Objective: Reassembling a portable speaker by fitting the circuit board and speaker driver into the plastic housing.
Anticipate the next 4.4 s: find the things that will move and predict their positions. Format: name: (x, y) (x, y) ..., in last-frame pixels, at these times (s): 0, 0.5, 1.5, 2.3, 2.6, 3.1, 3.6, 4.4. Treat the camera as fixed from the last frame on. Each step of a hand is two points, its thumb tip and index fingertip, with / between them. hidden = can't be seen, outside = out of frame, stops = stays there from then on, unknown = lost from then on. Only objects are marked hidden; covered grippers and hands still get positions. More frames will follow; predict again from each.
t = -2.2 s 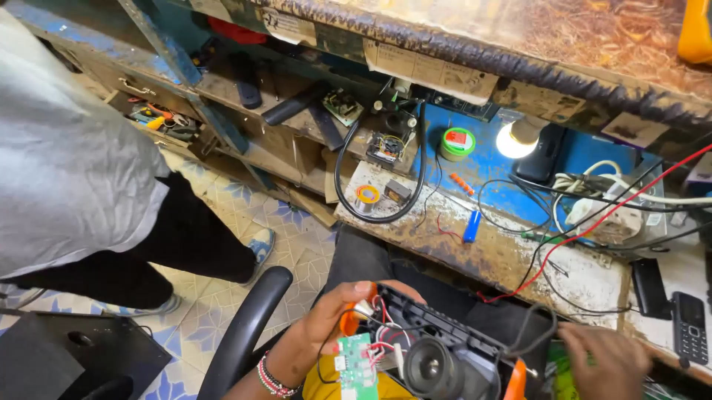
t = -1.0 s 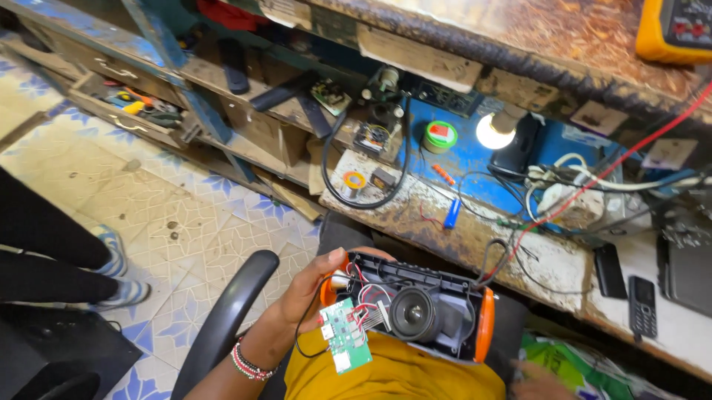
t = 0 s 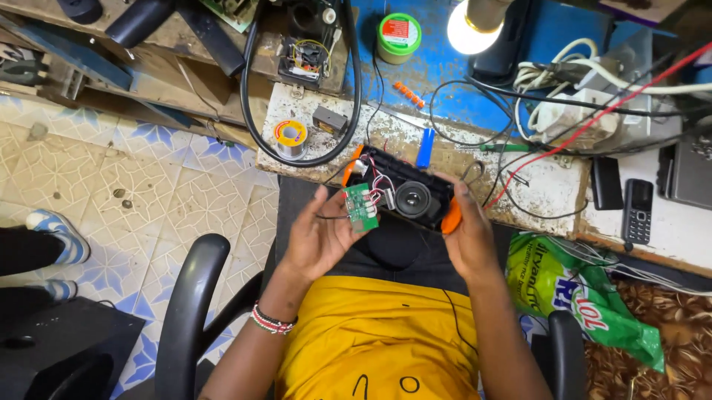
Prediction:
black and orange speaker housing: (403, 191) (404, 179) (402, 176) (384, 236) (411, 280) (411, 296) (395, 301) (425, 288)
green circuit board: (360, 208) (366, 199) (360, 197) (340, 195) (374, 227) (374, 240) (373, 241) (406, 243)
round black speaker driver: (413, 199) (414, 186) (410, 186) (370, 250) (392, 290) (393, 304) (376, 314) (417, 312)
left hand: (317, 190)/(360, 186) (345, 198)/(362, 176) (371, 225)/(360, 195) (388, 254)/(390, 227) (411, 299)/(410, 270) (415, 304)/(417, 278) (394, 309)/(404, 267) (396, 302)/(404, 260)
right hand: (464, 188)/(437, 174) (452, 171)/(459, 154) (443, 193)/(461, 176) (434, 295)/(438, 277) (424, 292)/(427, 266) (426, 294)/(429, 282) (433, 302)/(428, 288) (420, 345)/(429, 310)

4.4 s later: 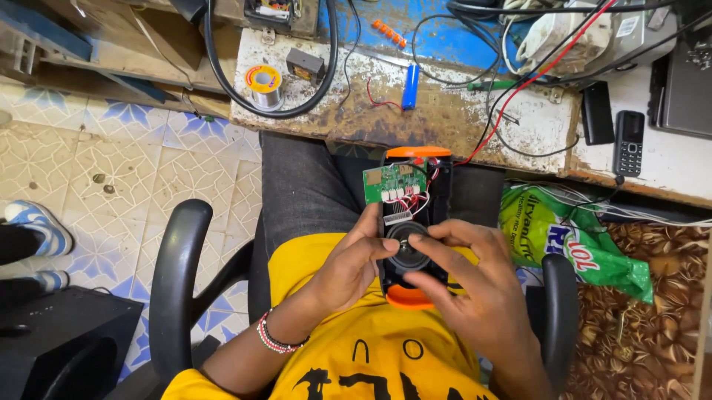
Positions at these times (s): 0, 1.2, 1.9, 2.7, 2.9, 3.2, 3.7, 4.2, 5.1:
black and orange speaker housing: (416, 226) (407, 272) (403, 267) (407, 275) (405, 272) (407, 272) (410, 285) (421, 285) (417, 288)
green circuit board: (394, 182) (409, 231) (416, 273) (421, 246) (419, 238) (422, 237) (444, 251) (464, 281) (459, 285)
round black speaker driver: (408, 246) (397, 306) (390, 303) (391, 312) (392, 308) (392, 308) (383, 324) (388, 333) (384, 331)
left hand: (387, 241)/(393, 201) (389, 255)/(410, 238) (392, 251)/(404, 230) (390, 261)/(402, 229) (386, 251)/(400, 224) (389, 253)/(406, 225) (409, 261)/(426, 242) (411, 268)/(434, 244) (409, 266)/(433, 249)
right hand: (412, 273)/(419, 236) (411, 249)/(417, 204) (440, 274)/(437, 268) (451, 248)/(445, 240) (449, 243)/(441, 234) (451, 238)/(445, 231) (478, 261)/(470, 254) (504, 292)/(494, 276) (501, 300)/(492, 284)

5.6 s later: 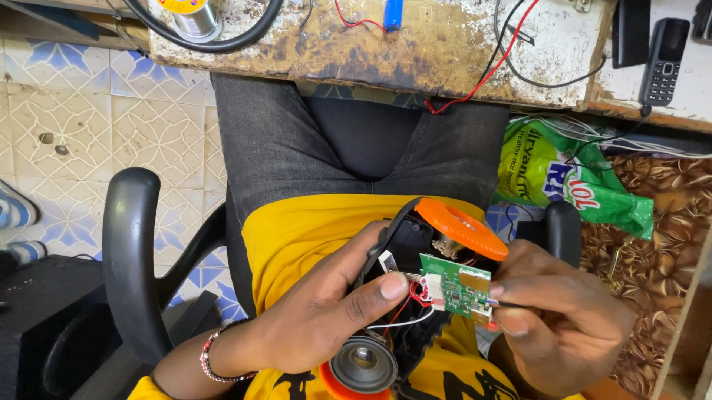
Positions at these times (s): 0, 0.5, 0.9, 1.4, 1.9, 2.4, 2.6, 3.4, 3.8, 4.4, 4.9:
black and orange speaker housing: (409, 300) (407, 299) (404, 299) (399, 277) (398, 259) (392, 238) (393, 228) (396, 228) (393, 227) (381, 221) (389, 214)
green circuit board: (456, 288) (457, 281) (460, 274) (438, 227) (432, 215) (450, 250) (452, 247) (457, 229) (463, 235) (431, 243) (441, 222)
round black speaker driver: (364, 363) (362, 363) (362, 365) (366, 335) (375, 304) (374, 289) (391, 288) (403, 282) (401, 281) (412, 278) (415, 266)
left hand: (398, 278)/(428, 236) (397, 278)/(426, 236) (393, 280)/(424, 229) (382, 249)/(413, 216) (368, 206)/(389, 193) (384, 216)/(398, 187) (391, 227)/(392, 175) (395, 218)/(399, 190) (389, 213)/(393, 192) (400, 233)/(403, 201) (414, 229)/(406, 199)
right hand: (507, 310)/(495, 288) (511, 301)/(501, 275) (512, 292)/(501, 263) (503, 252)/(479, 226) (430, 222)/(437, 180) (462, 278)/(463, 269) (459, 280)/(465, 272) (472, 235)/(485, 202) (475, 238)/(480, 220) (442, 272)/(452, 274) (472, 238)/(475, 225)

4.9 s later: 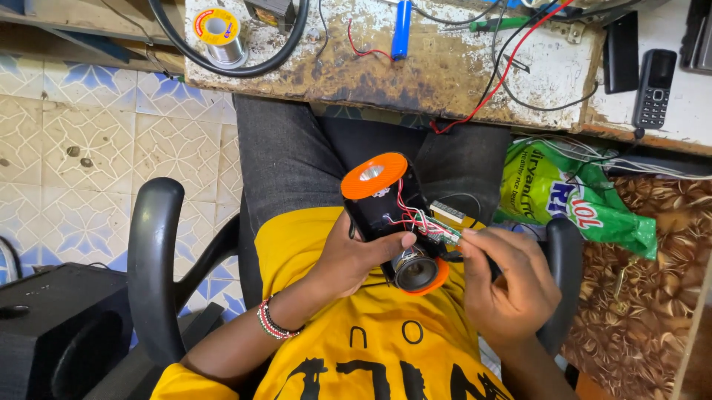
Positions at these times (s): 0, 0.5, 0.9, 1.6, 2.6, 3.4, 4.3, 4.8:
black and orange speaker housing: (392, 222) (385, 240) (391, 259) (379, 239) (372, 240) (369, 248) (429, 205) (492, 192)
green circuit board: (438, 229) (414, 284) (400, 312) (413, 275) (417, 257) (404, 251) (458, 180) (437, 223)
round black speaker driver: (415, 271) (394, 300) (383, 315) (397, 299) hidden (406, 292) (466, 232) (524, 231)
left hand: (414, 236)/(407, 210) (405, 265)/(420, 222) (405, 293)/(413, 245) (401, 266)/(392, 223) (394, 255)/(391, 205) (380, 271)/(390, 239) (397, 247)/(404, 190) (340, 210)/(362, 172)
right hand: (466, 244)/(470, 232) (508, 274)/(495, 257) (439, 235)/(421, 233) (463, 203)/(452, 189) (417, 286)/(430, 271) (415, 270)/(421, 259) (431, 263)/(482, 177) (499, 281)/(515, 177)

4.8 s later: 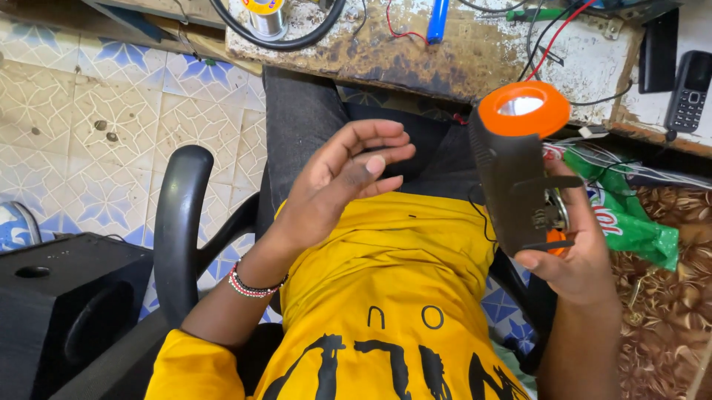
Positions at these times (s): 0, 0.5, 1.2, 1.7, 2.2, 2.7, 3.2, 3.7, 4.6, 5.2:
black and orange speaker housing: (523, 169) (430, 252) (433, 232) stops
green circuit board: (465, 196) (442, 234) (434, 229) (433, 237) (432, 243) (432, 244) (434, 243) (433, 243) (432, 241) (429, 231)
round black speaker driver: (553, 209) (486, 256) hidden hidden hidden hidden hidden hidden hidden hidden
left hand: (380, 162)/(401, 133) (412, 175)/(454, 221) (411, 223)/(437, 192) (406, 229)/(442, 190) stops
right hand: (525, 254)/(546, 158) (472, 287)/(489, 196) (449, 246)/(456, 204) (451, 244)/(454, 216) (452, 246)/(451, 221) (452, 246)/(450, 221) (455, 244)/(451, 219) (452, 246)/(453, 222) (453, 243)/(454, 224) (466, 237)/(466, 224)

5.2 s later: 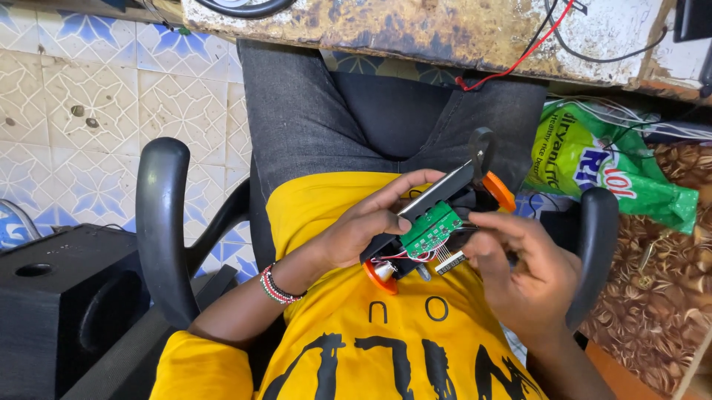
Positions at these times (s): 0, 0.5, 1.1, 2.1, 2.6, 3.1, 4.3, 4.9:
black and orange speaker housing: (435, 229) (435, 230) (437, 234) (435, 214) (428, 223) (433, 236) (431, 181) (337, 179)
green circuit board: (429, 230) (425, 224) (425, 216) (423, 197) (423, 201) (419, 214) (444, 133) (372, 164)
round black speaker driver: hidden hidden (457, 243) (469, 211) (471, 199) (484, 216) (497, 219) (357, 267)
left hand: (406, 228)/(444, 178) (407, 228)/(448, 182) (414, 242)/(449, 187) (412, 221)/(431, 162) (411, 224)/(434, 176) (396, 206)/(450, 191) (411, 249)/(407, 174) (261, 162)/(379, 125)
right hand: (471, 238)/(471, 220) (418, 262)/(444, 228) (537, 235)/(531, 212) (458, 229)/(483, 185) (464, 222)/(483, 172) (468, 275)/(493, 156) (428, 247)/(546, 193) (425, 314)/(502, 240)

